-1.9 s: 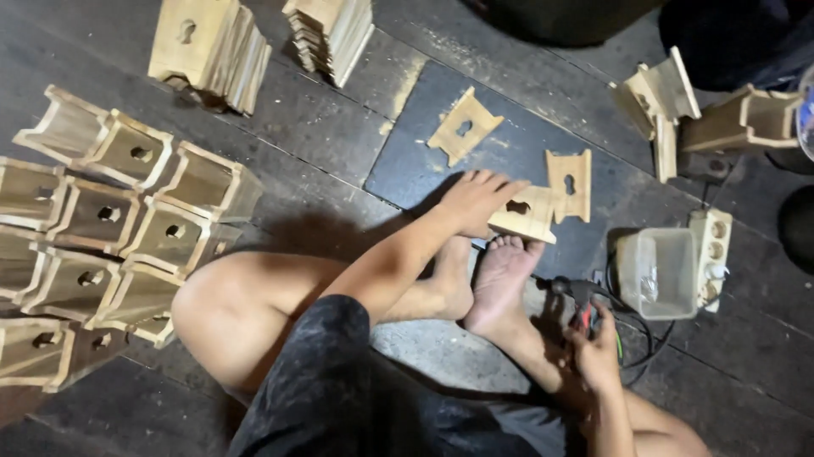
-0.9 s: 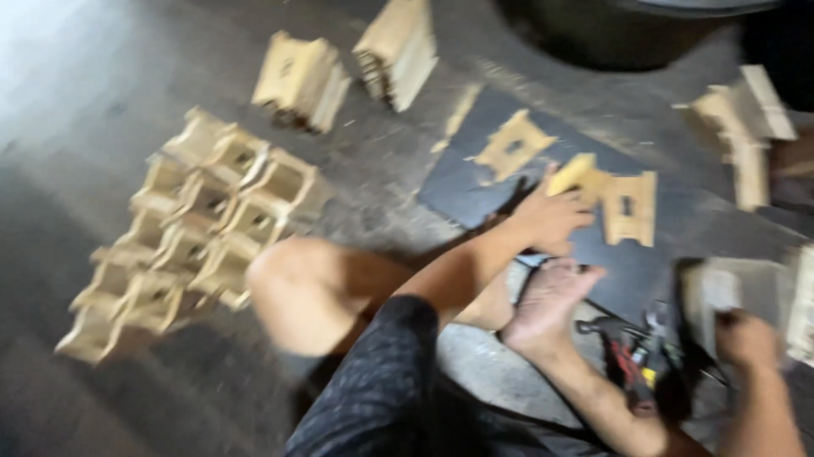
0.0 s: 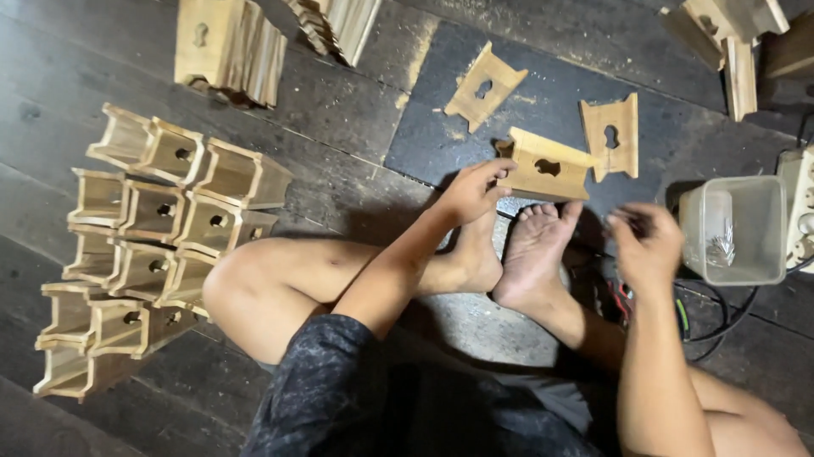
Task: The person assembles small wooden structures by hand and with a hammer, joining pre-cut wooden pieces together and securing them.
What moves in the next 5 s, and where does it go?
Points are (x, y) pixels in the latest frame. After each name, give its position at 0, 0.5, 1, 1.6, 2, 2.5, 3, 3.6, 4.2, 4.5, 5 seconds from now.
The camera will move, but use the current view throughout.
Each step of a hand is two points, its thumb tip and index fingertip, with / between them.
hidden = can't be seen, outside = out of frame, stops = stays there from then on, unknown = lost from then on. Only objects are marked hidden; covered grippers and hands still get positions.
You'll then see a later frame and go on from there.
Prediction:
claw hammer with red and black handle: (619, 294) (619, 294) (623, 287) (628, 278) (560, 211) (612, 204) (560, 217) (586, 216) (574, 223) (555, 210) (548, 209)
left hand: (510, 190)/(518, 164) (509, 190)/(510, 178) (511, 189)/(496, 190) (507, 189)/(498, 188) (509, 192)/(498, 191) (501, 192)/(495, 193) (502, 191)/(498, 190) (511, 194)/(505, 179) stops
right hand: (609, 214)/(625, 203) (534, 182)/(541, 175) (523, 183)/(521, 182) (615, 300)/(634, 296) (548, 241)/(569, 215) (571, 240)/(600, 224) (541, 237)/(571, 221) (563, 240)/(592, 210) (541, 241)/(559, 228) (545, 240)/(567, 223) (541, 240)/(554, 210)

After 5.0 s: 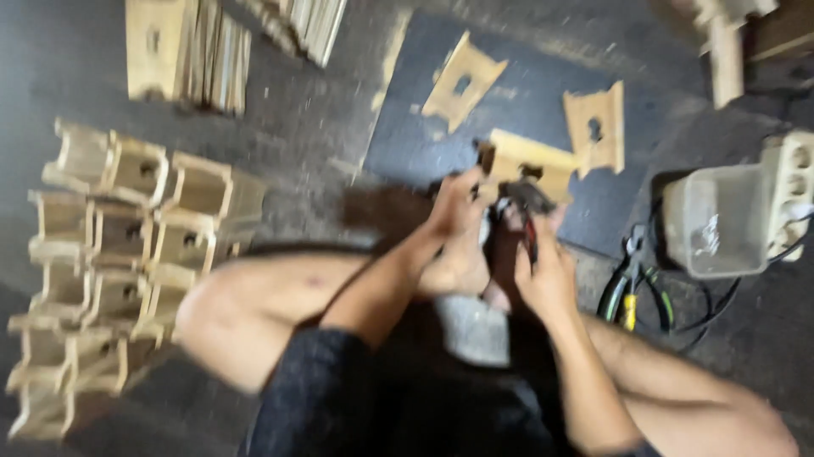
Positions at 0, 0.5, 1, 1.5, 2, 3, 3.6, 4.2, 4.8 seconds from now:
partly assembled wooden box with keyhole cutouts: (529, 168) (529, 180) (526, 174) (530, 175) (534, 175) (504, 172) (531, 184) (527, 181) (528, 178)
claw hammer with red and black handle: (528, 218) (533, 236) (598, 285) stops
left hand: (498, 199)/(487, 188) (496, 187)/(490, 162) (493, 200)/(489, 161) (514, 207)/(527, 144) (503, 195)/(534, 142) (546, 149)/(573, 116) (532, 219)/(558, 161) (534, 217)/(539, 180) (528, 212)/(529, 181)
right hand: (522, 249)/(534, 219) (527, 257)/(541, 231) (657, 262)/(667, 249) (683, 237)/(675, 230) (683, 239)/(684, 226) (653, 246)/(666, 238) (602, 255)/(615, 243) (555, 211)/(552, 195) (550, 217)/(552, 198)

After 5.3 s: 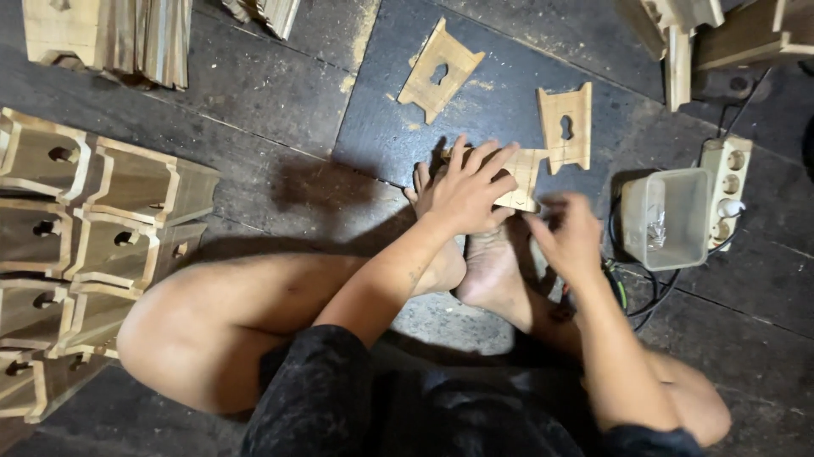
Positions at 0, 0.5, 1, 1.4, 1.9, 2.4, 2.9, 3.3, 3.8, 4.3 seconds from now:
partly assembled wooden box with keyhole cutouts: (513, 175) (517, 177) (517, 173) (518, 177) (518, 182) (519, 179) (524, 173) (520, 157) (520, 153) (503, 184)
claw hammer with red and black handle: (577, 264) (583, 252) (565, 235) (596, 249) (558, 241) (553, 242) (553, 239) (593, 233) (546, 209) (596, 258)
left hand: (513, 210)/(512, 187) (522, 206)/(518, 201) (508, 204)/(517, 197) (510, 207)/(521, 153) (515, 209)/(522, 150) (504, 218)/(520, 155) (515, 208)/(521, 145) (507, 213)/(518, 145) (504, 208)/(520, 145) (488, 208)/(502, 152)
right hand: (535, 215)/(558, 201) (557, 274)/(574, 259) (552, 271)/(561, 236) (565, 278)/(594, 240) (556, 263)/(565, 238) (546, 270)/(561, 232) (555, 263)/(559, 236) (557, 266)/(578, 245) (555, 264)/(566, 226) (573, 268)/(606, 235)

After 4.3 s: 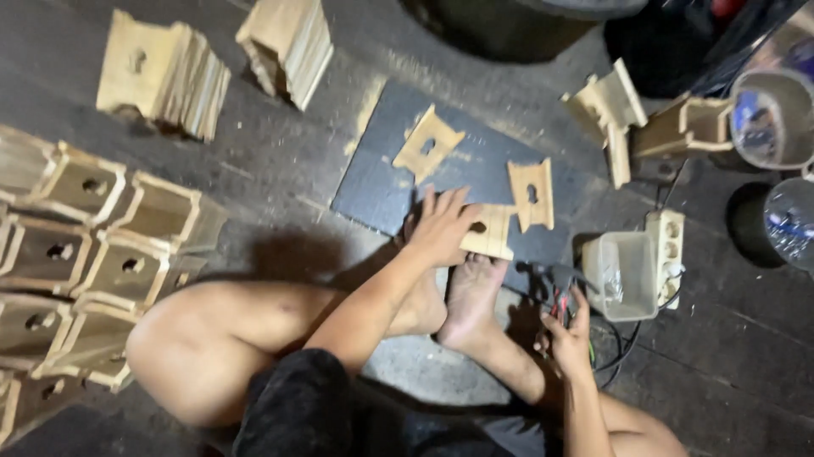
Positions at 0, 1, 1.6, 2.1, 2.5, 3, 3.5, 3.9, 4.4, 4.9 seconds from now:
claw hammer with red and black handle: (561, 297) (529, 314) (529, 314) (529, 314) (529, 314) (529, 314) (529, 314) (551, 290) (539, 258) (504, 259)
left hand: (467, 250)/(480, 202) (468, 224)/(452, 190) (474, 227)/(470, 193) (474, 227)/(470, 194) (477, 225)/(474, 194) (474, 226)/(474, 201) (476, 243)/(480, 237) (482, 236)/(484, 235) (475, 241)/(481, 238) (462, 240)/(479, 238)
right hand: (544, 309)/(571, 280) (608, 279)/(605, 275) (553, 252)/(568, 233) (506, 252)/(527, 234) (491, 238)/(503, 230) (489, 239)/(495, 230) (504, 251)/(521, 246) (543, 310)/(552, 305) (530, 285)/(555, 258) (503, 285)/(514, 263)

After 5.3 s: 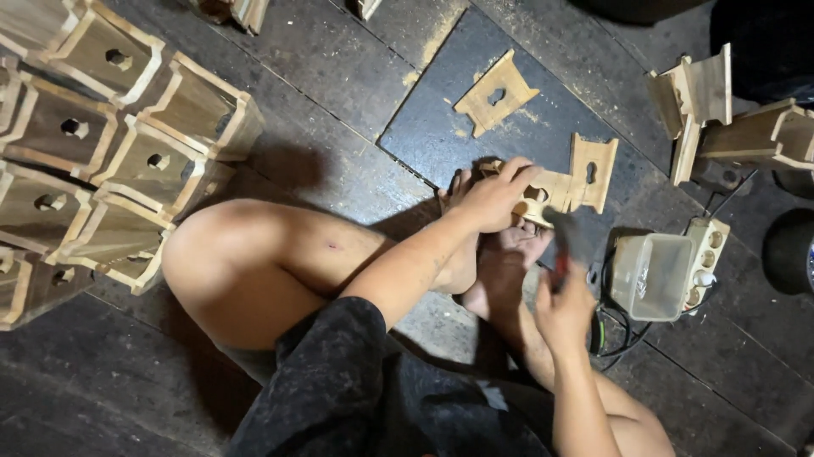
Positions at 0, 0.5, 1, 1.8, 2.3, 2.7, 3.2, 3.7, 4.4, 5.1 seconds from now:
partly assembled wooden box with keyhole cutouts: (541, 194) (541, 196) (539, 192) (544, 192) (538, 184) (539, 196) (534, 171) (528, 178) (524, 185) (523, 187)
claw hammer with red and black handle: (562, 251) (589, 251) (567, 239) (553, 238) (555, 236) (582, 273) (592, 301) stops
left hand: (518, 228)/(537, 176) (509, 223)/(538, 178) (510, 222)/(538, 175) (504, 215)/(537, 171) (509, 216)/(538, 169) (518, 223)/(538, 166) (532, 189)/(510, 161) (525, 166)/(521, 117) (520, 184)/(514, 166) (516, 199)/(516, 177)
right hand: (547, 273)/(568, 258) (554, 271)/(597, 246) (546, 270)/(574, 240) (542, 272)/(561, 239) (547, 264)/(566, 242) (559, 292)/(589, 264) (661, 277)/(673, 267) (624, 272)/(629, 270) (639, 244)/(645, 243) (529, 212)/(534, 209)

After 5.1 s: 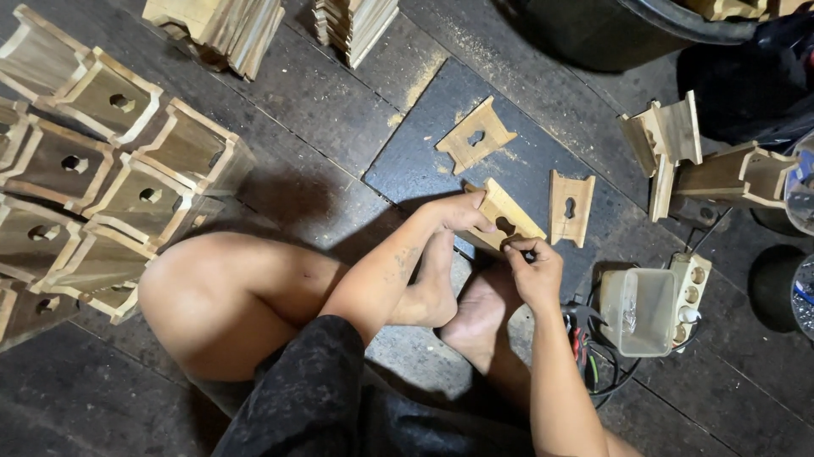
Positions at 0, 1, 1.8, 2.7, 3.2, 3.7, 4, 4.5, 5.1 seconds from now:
claw hammer with red and black handle: (577, 335) (572, 328) (584, 327) (529, 291) (571, 286) (583, 298) (577, 289) (548, 295) (529, 294)
left hand: (496, 233)/(497, 212) (497, 233)/(501, 206) (493, 255)/(506, 255) (504, 246)/(512, 246) (508, 226)/(495, 205) (507, 222)/(493, 200) (508, 222)/(495, 201) (504, 218)/(492, 201) (503, 218)/(488, 204)
right hand: (509, 247)/(513, 243) (550, 348)/(581, 334) (576, 330)/(585, 331) (523, 304)/(551, 273) (546, 312)/(580, 279) (535, 310)/(572, 298) (537, 306)/(569, 292) (524, 305)/(558, 282) (519, 313)/(538, 288)

